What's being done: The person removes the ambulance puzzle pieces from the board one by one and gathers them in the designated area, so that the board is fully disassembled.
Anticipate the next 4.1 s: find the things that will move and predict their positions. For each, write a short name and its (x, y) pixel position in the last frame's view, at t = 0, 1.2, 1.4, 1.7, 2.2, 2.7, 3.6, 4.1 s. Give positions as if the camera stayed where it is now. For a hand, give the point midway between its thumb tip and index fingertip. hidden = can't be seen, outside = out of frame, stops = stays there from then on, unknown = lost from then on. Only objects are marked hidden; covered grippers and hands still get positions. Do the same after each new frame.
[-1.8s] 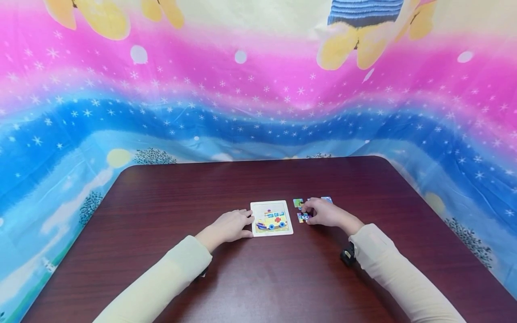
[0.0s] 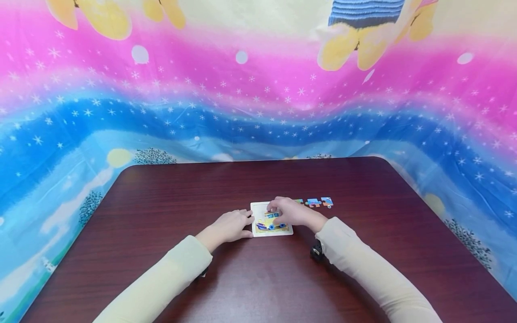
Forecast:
puzzle piece with red siren and window: (271, 216) (271, 218) (271, 218) (271, 217) (271, 216) (280, 214) (312, 213) (319, 217)
right hand: (272, 219) (271, 219) (271, 219) (273, 218) (273, 217) (284, 214) (316, 212) (323, 215)

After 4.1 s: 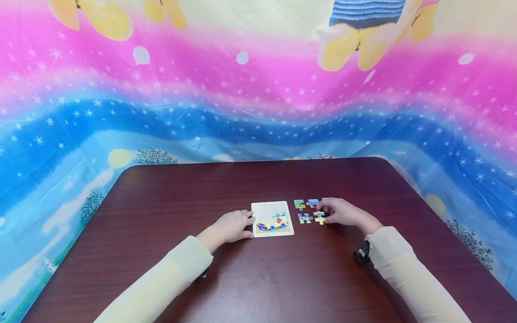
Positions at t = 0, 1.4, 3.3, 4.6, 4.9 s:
right hand: (324, 216) (321, 213) (284, 221) stops

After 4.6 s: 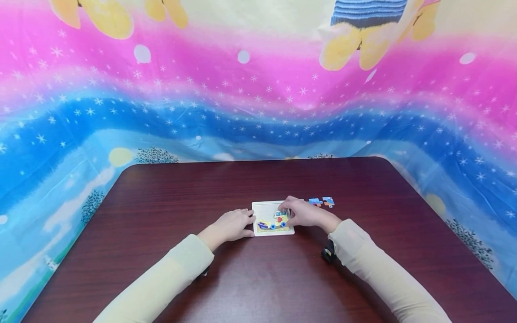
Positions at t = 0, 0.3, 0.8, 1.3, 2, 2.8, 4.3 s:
puzzle piece with red cross: (281, 216) (281, 216) (281, 216) (282, 216) (300, 209) (331, 212) (334, 216)
right hand: (284, 219) (284, 219) (285, 217) (286, 215) (306, 209) (335, 211) (326, 206)

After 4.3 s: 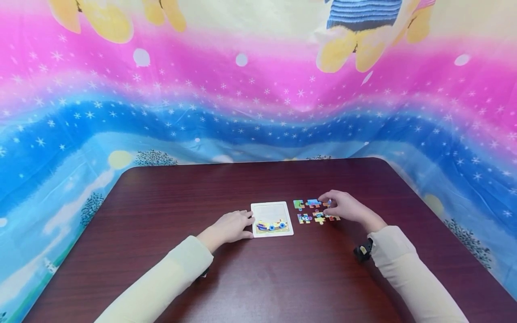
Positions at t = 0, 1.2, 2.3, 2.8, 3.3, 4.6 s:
yellow corner puzzle piece with blue bumper: (262, 227) (262, 227) (262, 227) (262, 227) (263, 226) (298, 222)
right hand: (325, 207) (267, 223) (265, 229) (265, 229) (265, 228) (298, 225)

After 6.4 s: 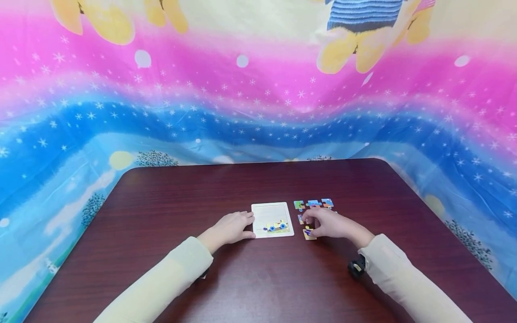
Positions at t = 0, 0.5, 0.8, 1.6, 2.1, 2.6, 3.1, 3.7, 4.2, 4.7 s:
yellow edge puzzle piece with blue wheel: (271, 228) (271, 228) (271, 228) (272, 228) (272, 228) (272, 227) (274, 223) (292, 219) (312, 220) (325, 228)
right hand: (309, 230) (287, 225) (277, 228) (274, 231) (274, 231) (275, 229) (277, 225) (294, 221) (314, 223) (327, 229)

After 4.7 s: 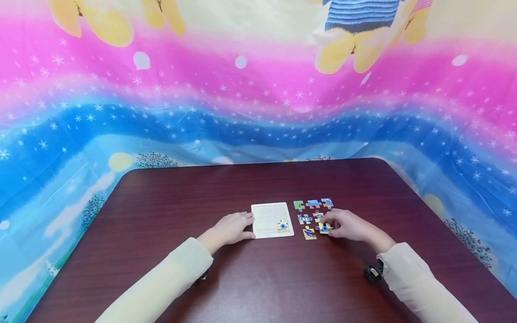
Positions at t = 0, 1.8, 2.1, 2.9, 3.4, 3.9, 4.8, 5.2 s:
right hand: (326, 229) (309, 226) (298, 227) (286, 229) (284, 230) (285, 229) (288, 227) (293, 223)

